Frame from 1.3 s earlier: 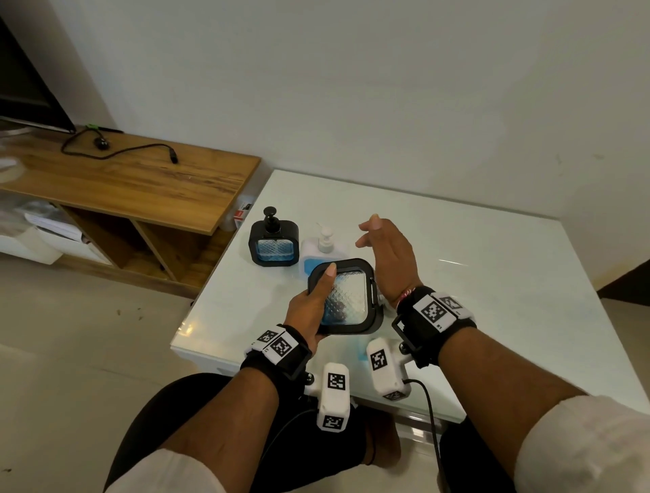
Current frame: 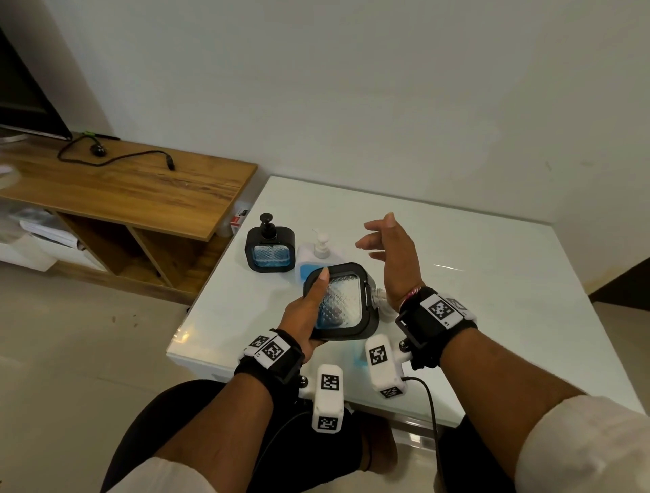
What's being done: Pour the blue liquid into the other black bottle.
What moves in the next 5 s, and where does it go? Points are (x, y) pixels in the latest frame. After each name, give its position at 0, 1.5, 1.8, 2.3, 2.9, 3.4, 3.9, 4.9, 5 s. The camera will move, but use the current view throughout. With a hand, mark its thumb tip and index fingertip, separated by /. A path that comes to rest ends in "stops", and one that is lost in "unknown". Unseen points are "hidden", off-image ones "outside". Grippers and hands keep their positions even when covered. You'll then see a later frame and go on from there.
right hand: (392, 215)/(363, 227) (385, 214)/(360, 226) (379, 221)/(357, 234) (375, 222)/(354, 233) (373, 220)/(350, 232) (372, 222)/(351, 235) stops

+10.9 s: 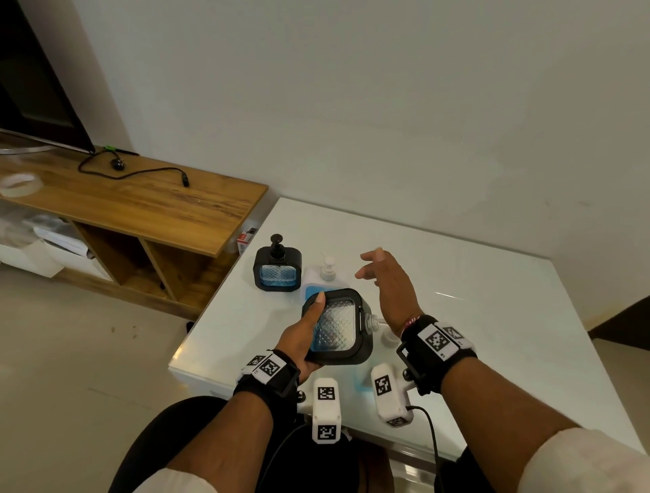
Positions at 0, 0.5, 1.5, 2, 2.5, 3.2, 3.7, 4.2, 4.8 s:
right hand: (380, 252)/(359, 260) (377, 254)/(358, 264) (380, 251)/(360, 262) (376, 252)/(356, 265) (377, 253)/(355, 275) (386, 252)/(357, 266) (380, 251)/(356, 267) (378, 255)/(356, 270) (374, 256)/(354, 272)

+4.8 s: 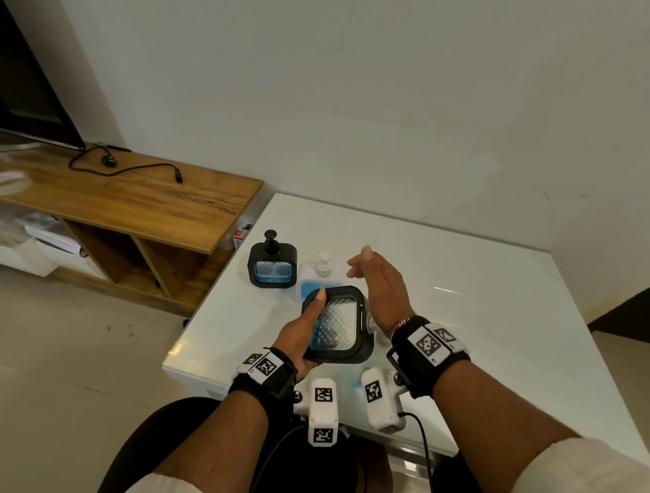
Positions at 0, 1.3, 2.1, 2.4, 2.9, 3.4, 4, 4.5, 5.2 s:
right hand: (369, 250)/(349, 267) (385, 285)/(385, 311) (373, 292)/(361, 320) (377, 294)/(362, 321) (377, 294)/(363, 319) (376, 294)/(365, 318) (375, 296)/(364, 320) stops

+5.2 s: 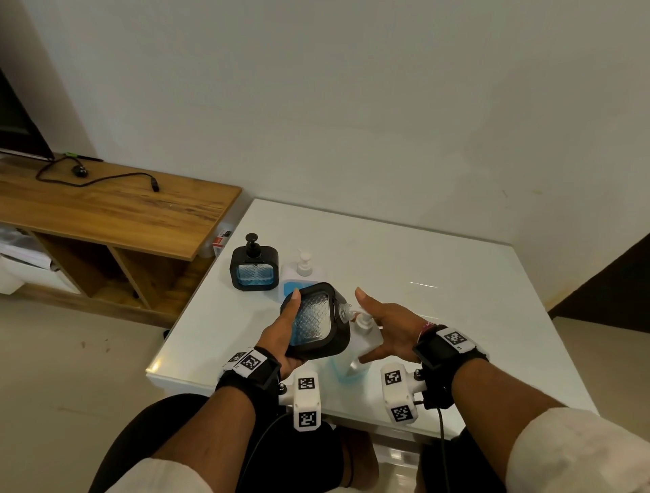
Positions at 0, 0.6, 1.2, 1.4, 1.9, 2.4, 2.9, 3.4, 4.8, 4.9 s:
clear bottle with white pump: (357, 348) (358, 347) (359, 340) (359, 340) (360, 346) (359, 341) (361, 341) (356, 332) stops
right hand: (355, 292)/(347, 317) (353, 291)/(349, 317) (394, 230)/(368, 248) (353, 253)/(344, 262) (368, 322)/(354, 316) (364, 315)/(355, 304) (357, 312)/(353, 297) (379, 222)/(354, 233) (366, 234)/(337, 250) (362, 235)/(336, 253)

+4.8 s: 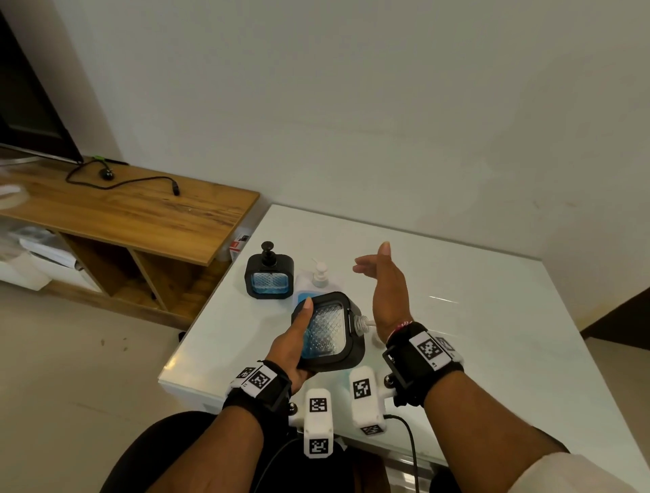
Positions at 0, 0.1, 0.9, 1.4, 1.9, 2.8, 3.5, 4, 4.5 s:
black square bottle without pump: (329, 331) (331, 331) (329, 332) (331, 331) (337, 329) (337, 330) (338, 332) (341, 324) (344, 323)
left hand: (314, 303)/(322, 321) (317, 302)/(322, 320) (316, 304)/(321, 322) (317, 303)/(325, 320) (315, 299)/(335, 314) (320, 298)/(329, 321) (324, 299)/(332, 323) (323, 290)/(332, 318) (332, 288)/(338, 317)
right hand: (387, 248)/(355, 263) (383, 249)/(354, 266) (397, 243)/(359, 261) (394, 247)/(360, 264) (382, 250)/(352, 269) (400, 251)/(363, 262) (400, 255)/(366, 267) (401, 248)/(367, 264) (404, 245)/(373, 262)

